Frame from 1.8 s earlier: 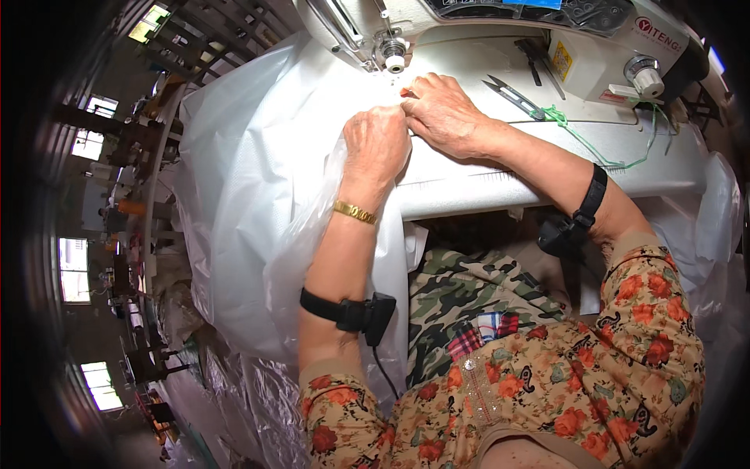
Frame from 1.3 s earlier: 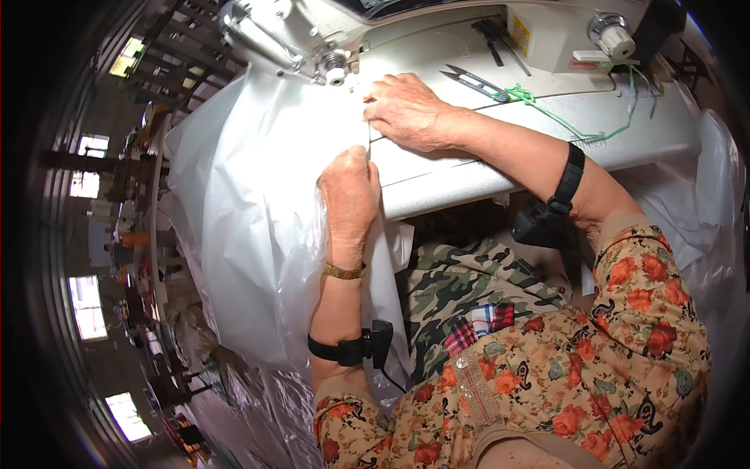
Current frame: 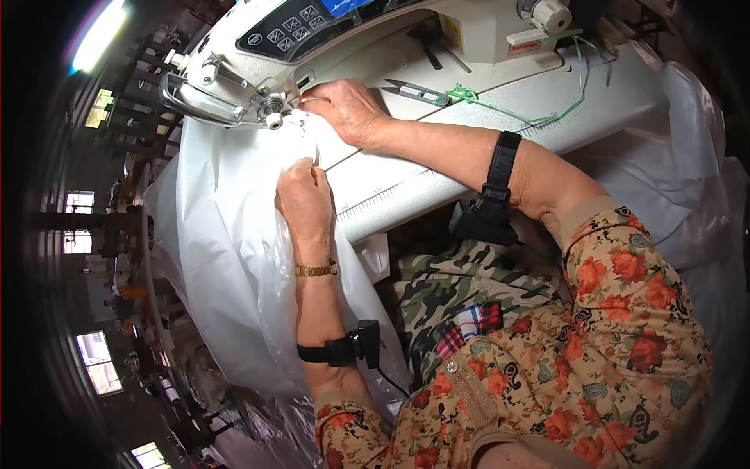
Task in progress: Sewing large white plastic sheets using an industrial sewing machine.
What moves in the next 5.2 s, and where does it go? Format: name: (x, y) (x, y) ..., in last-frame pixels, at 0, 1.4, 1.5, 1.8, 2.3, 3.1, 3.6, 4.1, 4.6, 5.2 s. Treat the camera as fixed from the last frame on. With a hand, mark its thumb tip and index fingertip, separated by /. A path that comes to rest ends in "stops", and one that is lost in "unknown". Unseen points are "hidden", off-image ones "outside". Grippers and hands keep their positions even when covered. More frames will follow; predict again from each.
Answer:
large white woven plastic sheet: (234, 223) (238, 235) (236, 236) (242, 239) (260, 259) (352, 271) (376, 267) (401, 282) (411, 281) (414, 301)
clear plastic film sheet: (279, 252) (282, 260) (281, 262) (286, 262) (322, 300) (290, 286) (306, 332) stops
left hand: (312, 167)/(311, 175) (317, 170)/(317, 178) (315, 168)/(316, 176) (317, 159)/(317, 166) (351, 292)/(328, 268) (276, 274)/(253, 257) (384, 291)/(392, 281) (406, 334)/(411, 320) (405, 364)/(408, 357) (324, 454)/(325, 453)
right hand: (302, 108)/(303, 104) (301, 109)/(308, 107) (301, 110)/(308, 107) (306, 109)/(317, 107) (356, 237)/(343, 226) (462, 248)/(465, 236) (428, 320)/(429, 310) (520, 118)/(490, 118) (550, 62)/(529, 65) (566, 84)/(573, 71)

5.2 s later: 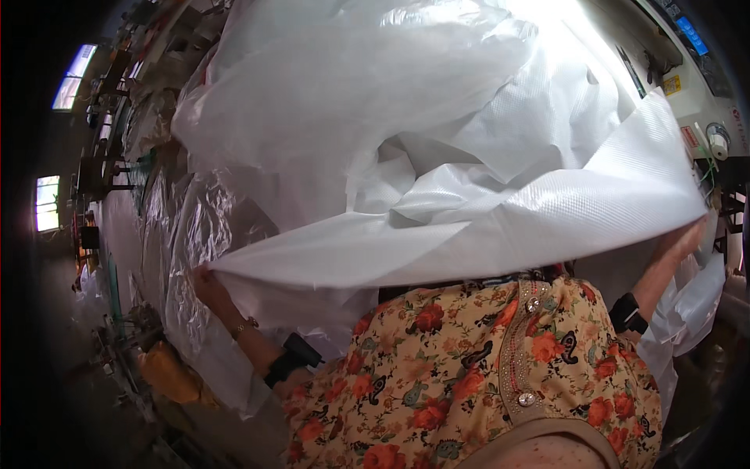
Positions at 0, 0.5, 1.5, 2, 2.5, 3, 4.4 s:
large white woven plastic sheet: (480, 188) (554, 153) (544, 61) outside outside hidden outside
clear plastic film sheet: (340, 106) (340, 106) (362, 38) (429, 89) (433, 92) (381, 61) (390, 33)
left hand: (206, 269)/(208, 268) (402, 198)/(406, 185) (397, 105)/(394, 94) (369, 57)/(365, 48) (333, 43)/(329, 33) outside (488, 145)/(519, 112)
right hand: (682, 198)/(691, 200) (564, 128)/(562, 111) outside (471, 42)/(455, 25) (462, 38)/(448, 20) (404, 35)/(400, 11) (502, 164)/(498, 165)

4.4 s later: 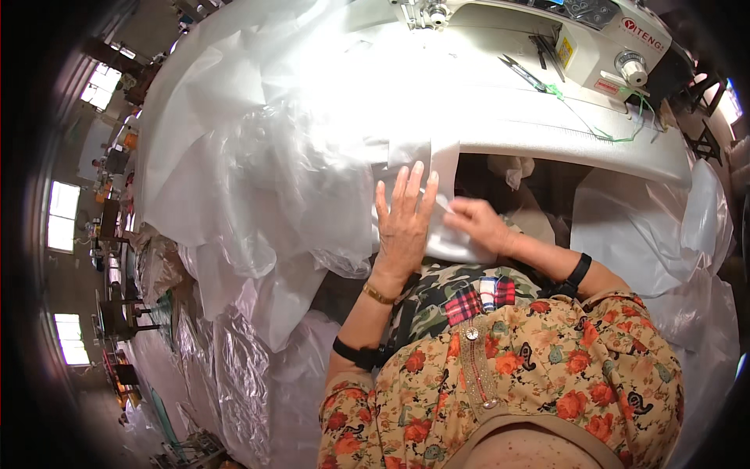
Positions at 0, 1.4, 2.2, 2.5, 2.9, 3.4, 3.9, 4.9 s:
large white woven plastic sheet: (340, 106) (383, 184) (284, 115) stops
clear plastic film sheet: (299, 182) (299, 182) (299, 182) (270, 84) (237, 78) (213, 102) (232, 81) (326, 198)
left hand: (422, 211)/(429, 175) (330, 341)/(331, 335) (307, 183)/(280, 154) (207, 108)/(181, 82) (215, 76)/(198, 51) (345, 92)/(310, 69) (220, 140)/(218, 125) (381, 316)/(383, 280)
right hand: (446, 219)/(446, 221) (467, 262)/(462, 264) (392, 96)/(386, 99) (394, 52)/(386, 60) (375, 111)/(370, 118) (388, 59)/(380, 68) (399, 20)/(393, 29) (377, 171)/(371, 178)

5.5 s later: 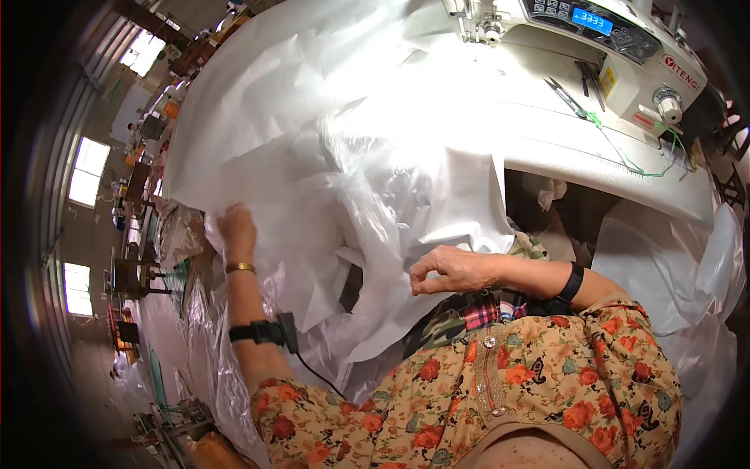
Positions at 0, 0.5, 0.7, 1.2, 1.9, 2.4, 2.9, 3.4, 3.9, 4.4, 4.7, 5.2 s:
large white woven plastic sheet: (340, 100) (340, 100) (340, 100) (340, 100) (340, 100) (340, 100) (340, 100) (340, 100) (398, 147) (382, 140) (383, 136) (358, 103)
clear plastic film sheet: (346, 193) (297, 184) (324, 189) (322, 221) (311, 255) (346, 231) (348, 231) (350, 228) (352, 212) (345, 221) (345, 210) (379, 171)
left hand: (244, 216)/(245, 215) (372, 201)/(375, 184) (295, 205)/(294, 208) (200, 228)/(202, 213) (218, 374)/(208, 368) (417, 300)/(420, 281) (434, 237)/(441, 229) (428, 236)/(430, 240) (436, 232)/(442, 229) (448, 236)/(447, 234) (438, 236)/(439, 238) (421, 220)/(424, 210)
right hand: (417, 293)/(417, 292) (403, 176)/(399, 164) (426, 202)/(435, 194) (462, 231)/(463, 223) (455, 232)/(449, 226) (451, 303)/(446, 294) (457, 243)/(466, 240) (447, 248)/(447, 257) (479, 226)/(476, 227) (436, 302)/(452, 297) (431, 312)/(437, 302) (343, 238)/(334, 231)

